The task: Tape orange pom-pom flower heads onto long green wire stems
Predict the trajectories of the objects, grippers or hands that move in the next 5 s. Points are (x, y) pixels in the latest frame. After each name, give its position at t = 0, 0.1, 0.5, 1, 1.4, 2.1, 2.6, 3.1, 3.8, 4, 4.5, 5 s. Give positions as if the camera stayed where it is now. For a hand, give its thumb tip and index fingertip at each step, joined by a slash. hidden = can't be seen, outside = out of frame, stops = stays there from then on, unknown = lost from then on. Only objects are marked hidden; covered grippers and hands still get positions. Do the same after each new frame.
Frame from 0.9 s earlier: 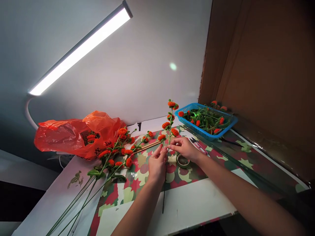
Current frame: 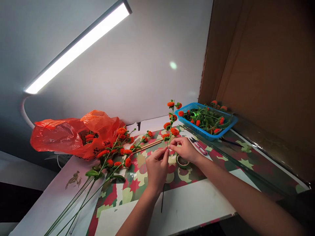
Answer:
left hand: (170, 151)/(172, 150) (170, 150)/(170, 149) (170, 150)/(170, 149) (170, 150)/(170, 149) (170, 150)/(170, 151) (170, 150)/(169, 155) (170, 151)/(168, 158) (168, 150)/(170, 158) (170, 151)/(171, 156) (168, 148)/(168, 154) (170, 150)/(171, 155) (171, 151)/(172, 155)

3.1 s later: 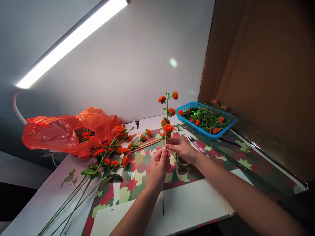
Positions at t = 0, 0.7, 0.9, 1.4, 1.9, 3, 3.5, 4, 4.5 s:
green wire stem with orange pom-pom flowers: (166, 139) (167, 140) (166, 139) (168, 139) (168, 138) (169, 138) (168, 138) (164, 141) (162, 149)
left hand: (166, 149)/(168, 158) (169, 150)/(169, 155) (166, 148)/(167, 154) (168, 150)/(169, 154) (170, 150)/(171, 154) (169, 151)/(170, 155) (166, 150)/(170, 155) (168, 146)/(165, 143) (164, 150)/(161, 154)
right hand: (166, 147)/(166, 147) (165, 147)/(168, 145) (166, 147)/(166, 146) (166, 145)/(167, 147) (166, 146)/(170, 148) (165, 147)/(169, 151) (167, 147)/(166, 151) (162, 153)/(169, 158) (163, 159)/(168, 162)

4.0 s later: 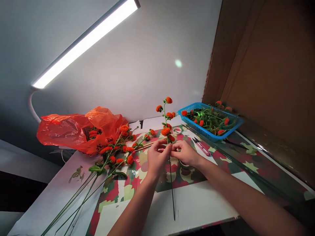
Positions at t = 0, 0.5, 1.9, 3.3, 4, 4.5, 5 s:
green wire stem with orange pom-pom flowers: (168, 141) (166, 149) (163, 146) stops
left hand: (172, 146)/(169, 143) (168, 150)/(165, 153) (164, 143)/(165, 142) (161, 144)/(156, 136) (152, 143)/(145, 132) (140, 128)/(137, 120) (145, 132)/(142, 127)
right hand: (166, 153)/(173, 158) (167, 158)/(172, 162) (168, 153)/(166, 157) (164, 157)/(169, 159) stops

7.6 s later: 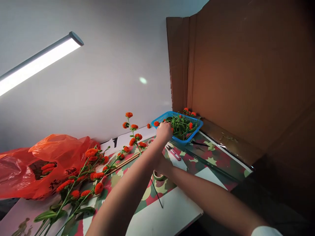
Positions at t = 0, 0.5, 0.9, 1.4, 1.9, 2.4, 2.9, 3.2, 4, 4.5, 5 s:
green wire stem with orange pom-pom flowers: hidden (140, 147) (142, 149) (144, 151) (142, 152) (142, 154) (142, 149) (143, 148) (140, 144) (144, 145) (144, 147)
green artificial leaf: hidden hidden (164, 120) (132, 156) (135, 155) (135, 157) (136, 153) (141, 154) (147, 151) (142, 152) (138, 153)
left hand: (171, 132)/(174, 129) (172, 123)/(169, 124) (168, 118)/(166, 121) (143, 160)/(139, 160) (143, 161)/(143, 162) (146, 165)/(147, 162) (142, 165)/(143, 163) (142, 165)/(144, 166) (144, 165)/(147, 169) (141, 165)/(143, 170) (144, 166)/(146, 169)

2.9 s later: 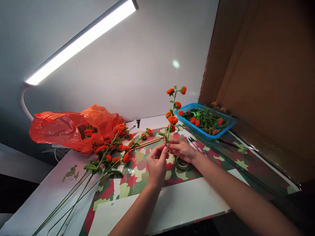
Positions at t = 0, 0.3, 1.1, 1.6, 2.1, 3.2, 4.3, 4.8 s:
green wire stem with orange pom-pom flowers: (169, 133) (170, 132) (169, 127) (172, 129) (171, 132) (167, 138) (179, 123) (181, 120)
green artificial leaf: (163, 135) (168, 137) (175, 135) (170, 135) (165, 135) (171, 134) (178, 127) (180, 125)
left hand: (168, 148)/(168, 146) (169, 148)/(169, 150) (171, 148)/(172, 153) (168, 147)/(169, 153) (171, 149)/(171, 152) (169, 149)/(169, 151) (187, 103)/(185, 102) (192, 101)/(190, 100)
right hand: (167, 146)/(166, 145) (168, 147)/(165, 146) (169, 146)/(170, 148) (168, 146)/(169, 148) (165, 145)/(169, 147) (168, 146)/(167, 146) (177, 135)/(176, 136) (178, 133)/(176, 134)

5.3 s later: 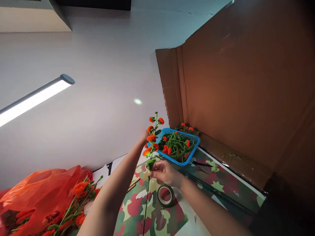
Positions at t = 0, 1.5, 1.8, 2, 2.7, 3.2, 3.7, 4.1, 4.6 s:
green wire stem with orange pom-pom flowers: (151, 159) (144, 171) (145, 169) (149, 166) (147, 171) (138, 180) (130, 190) (142, 184) (149, 179)
green artificial leaf: (151, 163) (144, 178) (144, 177) (147, 173) (147, 176) (136, 183) (122, 199) (143, 192) (149, 183)
green artificial leaf: hidden hidden hidden hidden hidden (135, 200) (130, 211) (139, 200) (135, 187)
right hand: (147, 176)/(149, 176) (140, 193)/(144, 191) (141, 191)/(145, 190) (143, 187)/(147, 185) (143, 190)/(146, 188) (137, 198)/(145, 199) (129, 215)/(134, 214) (141, 207)/(150, 205) (146, 197)/(153, 196)

